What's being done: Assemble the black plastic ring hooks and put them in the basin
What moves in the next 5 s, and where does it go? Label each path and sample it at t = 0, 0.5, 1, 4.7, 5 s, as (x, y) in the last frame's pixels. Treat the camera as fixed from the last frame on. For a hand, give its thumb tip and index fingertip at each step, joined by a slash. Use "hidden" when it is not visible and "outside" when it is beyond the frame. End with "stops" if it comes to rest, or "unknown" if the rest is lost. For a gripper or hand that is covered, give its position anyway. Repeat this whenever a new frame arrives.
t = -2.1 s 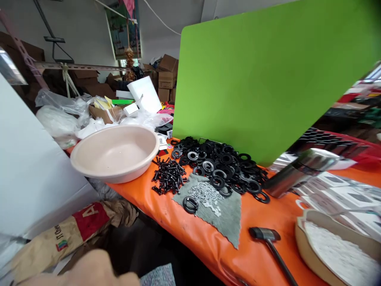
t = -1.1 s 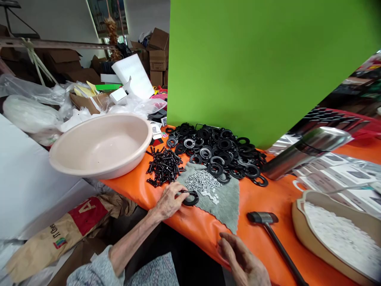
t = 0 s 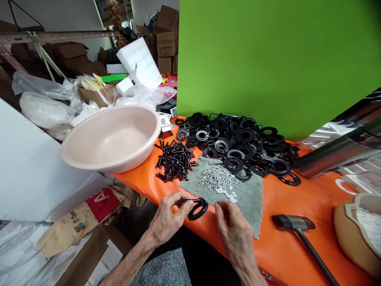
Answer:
black plastic ring hook: (198, 209) (206, 214) (204, 215) (209, 208) (213, 214)
left hand: (193, 201)/(197, 205) (200, 206)/(203, 209) (201, 210)/(205, 211) (206, 210)/(211, 205) (202, 212)/(213, 204)
right hand: (217, 204)/(215, 207) (218, 215)/(216, 219) (215, 217)/(212, 208) unknown

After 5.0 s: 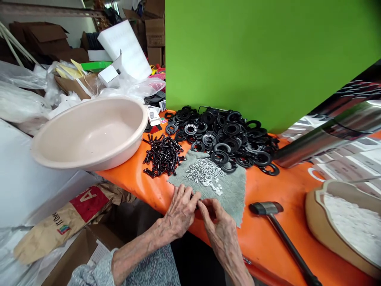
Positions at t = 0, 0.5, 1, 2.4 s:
black plastic ring hook: (199, 207) (196, 209) (194, 211) (188, 214)
left hand: (189, 205)/(200, 196) (190, 220)/(197, 197) (193, 204)/(196, 208) (193, 205)/(189, 210)
right hand: (199, 202)/(198, 205) (204, 211)/(201, 216) (206, 209)/(203, 201) (215, 200)/(217, 207)

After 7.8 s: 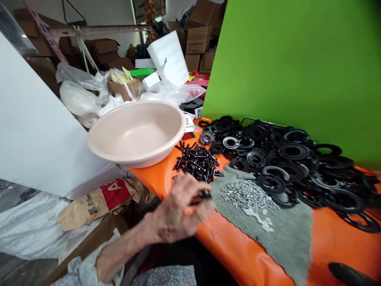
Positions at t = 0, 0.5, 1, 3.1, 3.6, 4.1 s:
black plastic pin: hidden hidden hidden (233, 260) (252, 264) (269, 267)
left hand: (210, 201)/(211, 192) (143, 138)/(140, 136) (178, 186)/(181, 185) (232, 256)/(231, 267) (239, 164)/(240, 161) (226, 237)/(228, 234)

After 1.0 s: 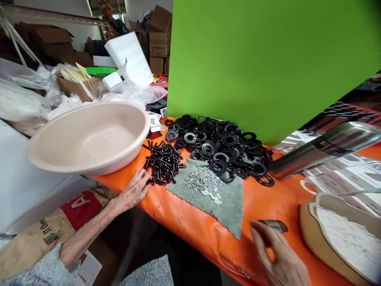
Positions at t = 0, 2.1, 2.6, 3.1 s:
black plastic pin: hidden (192, 235) (206, 233) (219, 231)
left hand: (148, 184)/(152, 183) (190, 232)/(191, 241) (197, 155)/(197, 153) (189, 219)/(191, 215)

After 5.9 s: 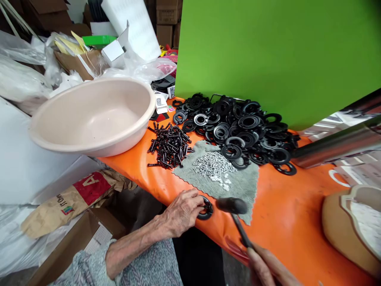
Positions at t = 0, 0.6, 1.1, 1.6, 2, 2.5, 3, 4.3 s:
black plastic ring hook: (205, 209) (201, 207) (191, 197) (190, 196) (196, 200) (197, 218) (191, 208) (190, 217)
black plastic pin: (203, 207) (200, 203) (188, 193) (187, 192) (192, 197) (192, 211) (187, 200) (183, 206)
left hand: (202, 208)/(205, 214) (196, 204)/(199, 208) (189, 194)/(189, 198) (191, 193)/(190, 196) (195, 199)/(193, 200) (192, 213)/(195, 217) (193, 203)/(189, 206) (188, 207)/(189, 209)

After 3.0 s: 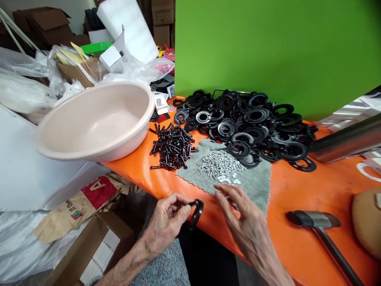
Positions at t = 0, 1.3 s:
black plastic ring hook: (196, 214) (196, 223)
black plastic pin: (191, 204) (187, 211)
right hand: (215, 197)/(210, 189) (210, 221)/(210, 231)

